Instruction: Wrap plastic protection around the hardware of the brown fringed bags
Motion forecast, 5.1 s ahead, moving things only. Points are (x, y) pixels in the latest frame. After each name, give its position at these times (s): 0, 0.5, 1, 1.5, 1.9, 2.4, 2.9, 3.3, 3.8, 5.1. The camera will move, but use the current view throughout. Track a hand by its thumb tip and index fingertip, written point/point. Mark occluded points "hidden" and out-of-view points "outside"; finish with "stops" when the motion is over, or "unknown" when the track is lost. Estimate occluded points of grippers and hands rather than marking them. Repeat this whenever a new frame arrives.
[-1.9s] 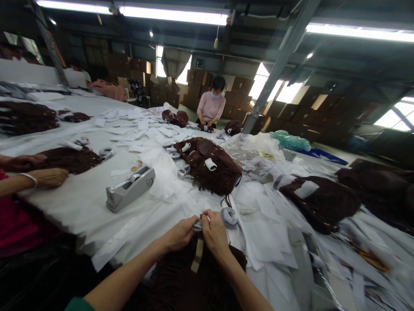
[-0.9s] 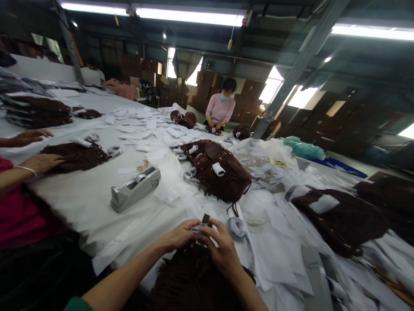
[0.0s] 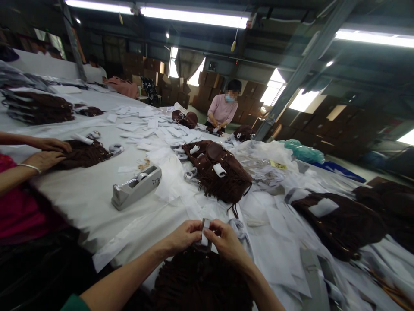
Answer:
coiled strap wrapped in white: (205, 233) (205, 243) (201, 246) (197, 237) (190, 234) (190, 234) (194, 236) (189, 236) (192, 234) (193, 235)
left hand: (209, 235)/(212, 234) (202, 248)/(200, 253) (200, 253)/(200, 257) (201, 236)/(197, 241) (195, 224)/(195, 229) (200, 222)/(196, 228) (201, 228)/(200, 238) (196, 231)/(198, 238) (196, 231)/(195, 235) (198, 224)/(199, 234)
right hand: (207, 228)/(206, 227) (210, 238)/(206, 241) (207, 239)/(207, 244) (203, 231)/(201, 240) (200, 236)/(191, 227) (199, 232)/(198, 221) (199, 237)/(196, 233) (197, 237)/(189, 230) (196, 237)/(192, 229) (199, 237)/(193, 224)

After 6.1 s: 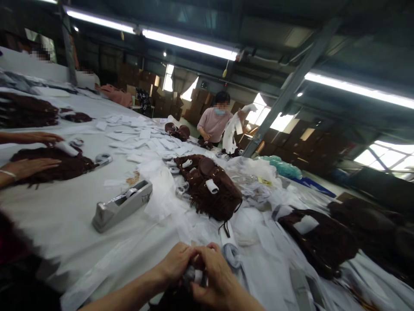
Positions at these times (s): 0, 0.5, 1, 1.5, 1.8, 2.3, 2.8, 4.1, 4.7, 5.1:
coiled strap wrapped in white: (194, 271) (203, 266) (198, 269) (188, 257) (185, 257) (192, 259) (181, 257) (182, 256) (181, 269) (180, 283)
left hand: (203, 242)/(199, 263) (210, 262)/(211, 265) unknown
right hand: (192, 280)/(192, 259) (205, 268)/(202, 258) (200, 255)/(198, 264) (195, 254)/(187, 245) (192, 256)/(188, 248) (189, 267)/(192, 263) (187, 262)/(189, 260) (185, 256)/(182, 245) (185, 273)/(183, 260) (185, 280)/(180, 273)

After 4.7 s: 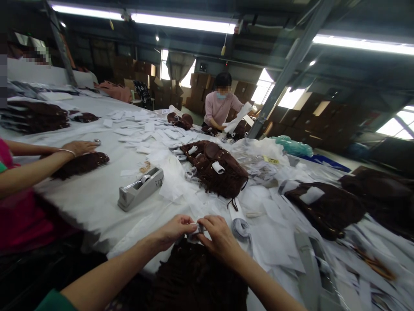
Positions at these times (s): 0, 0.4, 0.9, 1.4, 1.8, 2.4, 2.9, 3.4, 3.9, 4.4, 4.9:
coiled strap wrapped in white: (196, 230) (196, 238) (196, 229) (198, 223) (201, 224) (194, 222) (208, 221) (206, 222) (203, 215) (199, 216) (197, 214)
piece of clear tape: hidden hidden hidden hidden hidden hidden outside outside (289, 285) (200, 218) hidden
left hand: (199, 226)/(194, 229) (200, 229)/(195, 235) (199, 223)/(196, 229) (198, 220)/(196, 224) (199, 223)/(196, 226) (196, 219)/(193, 217) (212, 220)/(205, 216) (208, 221)/(202, 218) (206, 213)/(203, 213) (201, 214)/(200, 216) (197, 210)/(197, 216)
right hand: (200, 233)/(197, 224) (200, 236)/(195, 232) (203, 232)/(198, 226) (199, 227)/(200, 224) (200, 227)/(200, 231) (233, 301)/outside (359, 306)/outside outside (291, 290)/(288, 291) (202, 218)/(200, 225) (197, 213)/(199, 224)

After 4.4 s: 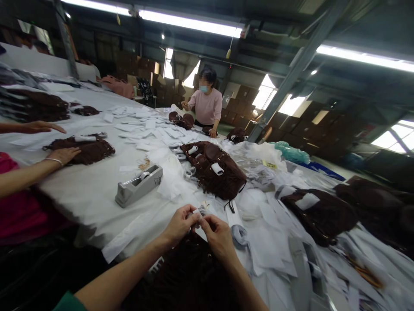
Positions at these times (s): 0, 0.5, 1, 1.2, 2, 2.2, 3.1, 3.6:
brown fringed bag: (193, 278) (193, 278) (193, 278) (193, 278) (193, 278) (193, 278) (193, 278) (201, 290)
coiled strap wrapped in white: (198, 216) (196, 214) (198, 213) (199, 213) (189, 215) hidden hidden (203, 225)
left hand: (201, 214)/(199, 216) (197, 210)/(196, 215) (199, 207)/(197, 213) (198, 207)/(197, 213) (192, 204)/(192, 207) (192, 203)/(191, 202) (195, 219)/(191, 208) (189, 248)/(188, 225)
right hand: (201, 218)/(199, 224) (197, 212)/(197, 224) (199, 214)/(198, 218) (200, 213)/(207, 213) (196, 215)/(187, 208) (195, 213)/(187, 207) (203, 215)/(199, 213) (207, 227)/(205, 223)

